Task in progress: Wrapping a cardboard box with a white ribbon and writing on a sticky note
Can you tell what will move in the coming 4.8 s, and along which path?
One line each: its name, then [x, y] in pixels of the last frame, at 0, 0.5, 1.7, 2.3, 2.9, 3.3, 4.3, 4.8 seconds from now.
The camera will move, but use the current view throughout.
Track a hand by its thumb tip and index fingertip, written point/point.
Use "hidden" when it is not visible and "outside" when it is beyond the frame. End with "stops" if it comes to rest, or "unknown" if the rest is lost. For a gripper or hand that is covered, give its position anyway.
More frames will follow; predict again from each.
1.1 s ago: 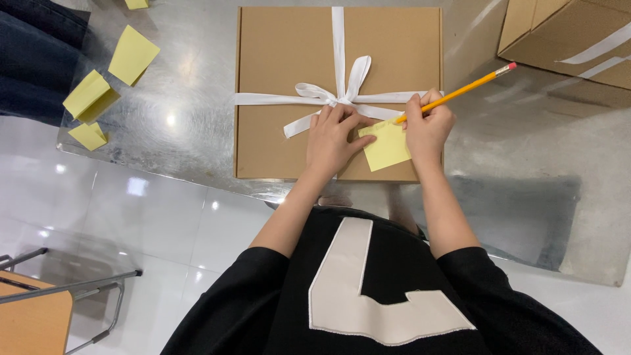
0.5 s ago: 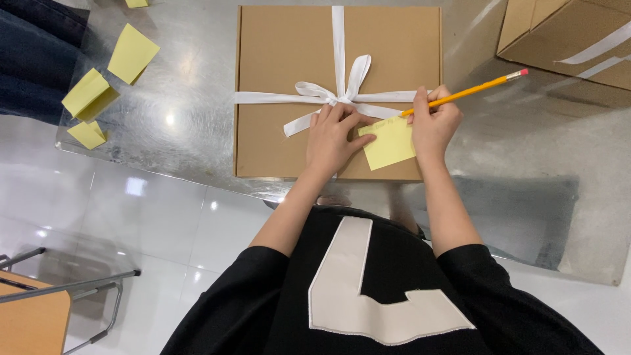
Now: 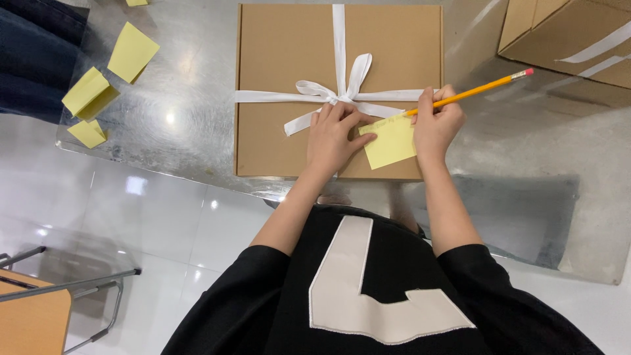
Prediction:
yellow sticky note with writing: [389, 142] [388, 143] [383, 145] [383, 145] [381, 146] [381, 146] [396, 140] [395, 105]
yellow pencil with pink eraser: [468, 93] [460, 97] [435, 90] [424, 92] [423, 91] [425, 92] [444, 137] [454, 101]
left hand: [374, 138]/[370, 122] [373, 138]/[371, 121] [370, 147]/[370, 122] [369, 148]/[369, 122] [369, 147]/[370, 122] [369, 147]/[369, 122] [374, 132]/[377, 123] [368, 91]/[369, 76]
right hand: [429, 89]/[426, 108] [420, 92]/[420, 111] [395, 93]/[395, 115] [387, 100]/[391, 119] [386, 99]/[390, 118] [387, 99]/[390, 118] [428, 101]/[420, 98] [412, 80]/[419, 68]

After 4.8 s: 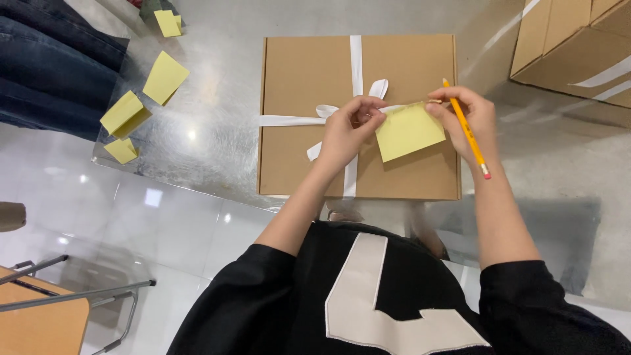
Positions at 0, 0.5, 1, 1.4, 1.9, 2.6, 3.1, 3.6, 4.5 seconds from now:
yellow sticky note with writing: [409, 131] [407, 55] [403, 68] [374, 78] [381, 76] stops
yellow pencil with pink eraser: [466, 128] [476, 56] [443, 62] [403, 77] [399, 69] [407, 60] [420, 76] [409, 64] [418, 91]
left hand: [383, 118]/[384, 104] [352, 79]/[352, 75] [358, 75]/[358, 75] [353, 88]/[349, 73] [357, 95]/[359, 67] [358, 95]/[358, 67] [359, 96]/[356, 67] [359, 92]/[351, 65] [356, 90]/[349, 62]
right hand: [425, 107]/[432, 97] [436, 38]/[438, 39] [423, 45]/[427, 52] [393, 58]/[395, 57] [388, 53]/[401, 52] [399, 42]/[414, 44] [401, 76]/[421, 58] [402, 55]/[420, 49] [398, 87]/[426, 72]

